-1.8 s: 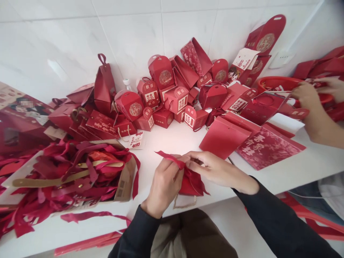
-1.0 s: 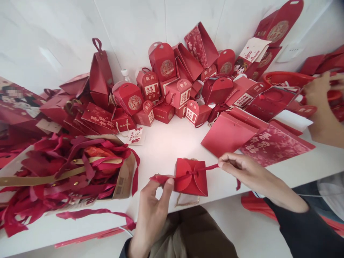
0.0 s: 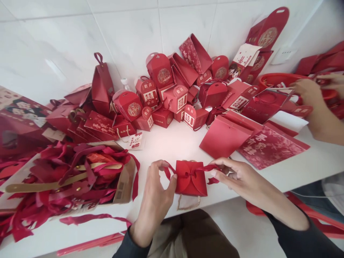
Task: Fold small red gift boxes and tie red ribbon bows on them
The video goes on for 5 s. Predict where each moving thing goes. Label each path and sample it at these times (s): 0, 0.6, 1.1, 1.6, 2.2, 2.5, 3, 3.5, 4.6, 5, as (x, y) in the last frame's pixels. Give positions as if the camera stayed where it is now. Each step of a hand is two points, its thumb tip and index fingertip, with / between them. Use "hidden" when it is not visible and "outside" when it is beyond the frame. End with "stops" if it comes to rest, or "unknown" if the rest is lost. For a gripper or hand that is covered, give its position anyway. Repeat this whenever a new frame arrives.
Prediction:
small red petal-top gift box: (191, 178) (192, 178) (195, 180) (195, 182) (198, 183) stops
red satin ribbon: (191, 173) (193, 171) (197, 168) (194, 166) (194, 168) (196, 168) (196, 167) (198, 170) stops
left hand: (170, 173)/(168, 165) (173, 164)/(174, 169) (191, 168)/(192, 167) (192, 169)/(193, 158) (198, 171)/(204, 167) (198, 168)/(199, 180) (197, 165)/(199, 179) (196, 163)/(202, 167) (200, 173)/(197, 174) (200, 170)/(198, 173)
right hand: (209, 169)/(207, 168) (213, 168)/(212, 171) (210, 168)/(211, 172) (206, 167)/(204, 169) (201, 165)/(197, 167) (201, 165)/(194, 162) (202, 162)/(201, 167) (201, 161)/(197, 164) (206, 168)/(200, 168) (203, 165)/(199, 166)

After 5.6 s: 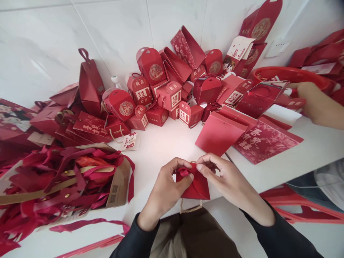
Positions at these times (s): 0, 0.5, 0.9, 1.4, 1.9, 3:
left hand: (194, 174)/(192, 169) (184, 179)/(193, 169) (183, 178)/(193, 170) (182, 178)/(186, 174) (179, 182)/(185, 181) unknown
right hand: (198, 164)/(197, 169) (196, 163)/(195, 168) (196, 163)/(194, 177) (192, 170)/(191, 176) (200, 160)/(200, 167) unknown

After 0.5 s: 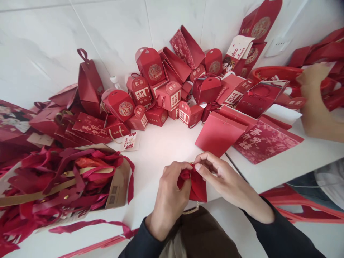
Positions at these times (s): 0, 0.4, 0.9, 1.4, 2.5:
left hand: (184, 179)/(192, 170) (182, 178)/(192, 171) (182, 178)/(185, 175) (178, 183)/(185, 182) unknown
right hand: (195, 163)/(194, 169) (196, 164)/(194, 178) (191, 170)/(191, 177) (199, 160)/(200, 167) unknown

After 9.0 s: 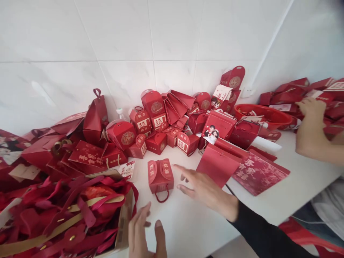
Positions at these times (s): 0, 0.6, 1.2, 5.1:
small red printed box with cord handle: (161, 176) (162, 175) (166, 176) (153, 159)
plain red wedge-shaped gift box: (218, 165) (199, 164) (173, 148) (190, 183)
right hand: (183, 182)/(175, 165) (199, 152)/(195, 146) (205, 142)/(201, 135) unknown

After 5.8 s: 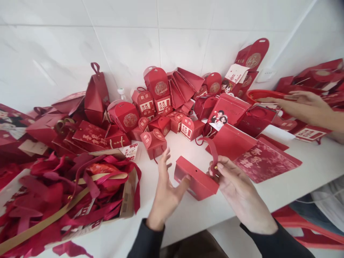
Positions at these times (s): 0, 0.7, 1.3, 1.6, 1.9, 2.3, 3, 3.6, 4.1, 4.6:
plain red wedge-shaped gift box: (196, 179) (196, 178) (195, 182) (194, 179) (193, 176) (197, 187) (200, 188) (199, 191) (195, 185) (196, 187)
dark red handle strap: (213, 150) (189, 163) (186, 166) (185, 172) (184, 169) (190, 175) (185, 183) (184, 177) (215, 229) (227, 234)
left hand: (186, 175)/(175, 156) (188, 180)/(193, 175) (190, 180)/(196, 177) (198, 187)/(202, 178) (197, 181)/(200, 173) (197, 194)/(200, 190) (198, 200)/(198, 194) (190, 194)/(190, 189) (185, 188)/(186, 178) (206, 223)/(214, 206)
right hand: (217, 162)/(213, 163) (208, 176)/(204, 175) (206, 178)/(201, 177) (206, 177)/(202, 175) (205, 177)/(201, 175) (208, 192)/(204, 192) (211, 196)/(206, 197) (203, 193)/(201, 195) (217, 204)/(213, 204) (225, 215)/(223, 221)

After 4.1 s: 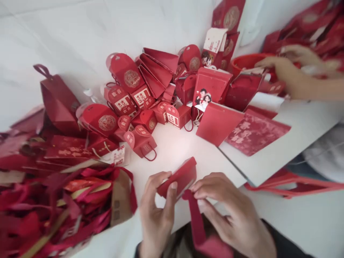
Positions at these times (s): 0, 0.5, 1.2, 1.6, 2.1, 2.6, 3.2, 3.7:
dark red handle strap: (198, 226) (209, 231) (227, 255) (194, 232) (184, 231) (179, 227) (169, 219) (165, 222)
left hand: (170, 184)/(168, 174) (187, 223)/(191, 205) (188, 221)/(192, 226) (170, 189)/(169, 180) (169, 190)/(172, 183) (169, 192)/(170, 182) stops
right hand: (200, 197)/(195, 200) (209, 207)/(204, 218) (201, 220)/(197, 225) (198, 189)/(192, 192) (193, 188)/(187, 190) (188, 183)/(181, 185) (185, 182)/(177, 185) (184, 182)/(178, 186)

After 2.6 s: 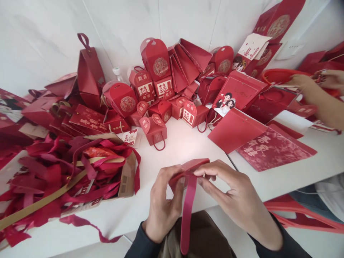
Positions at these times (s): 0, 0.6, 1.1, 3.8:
dark red handle strap: (188, 211) (179, 203) (175, 204) hidden
left hand: (179, 181)/(183, 171) (181, 181)/(185, 172) (180, 182)/(184, 173) (192, 176)/(187, 178)

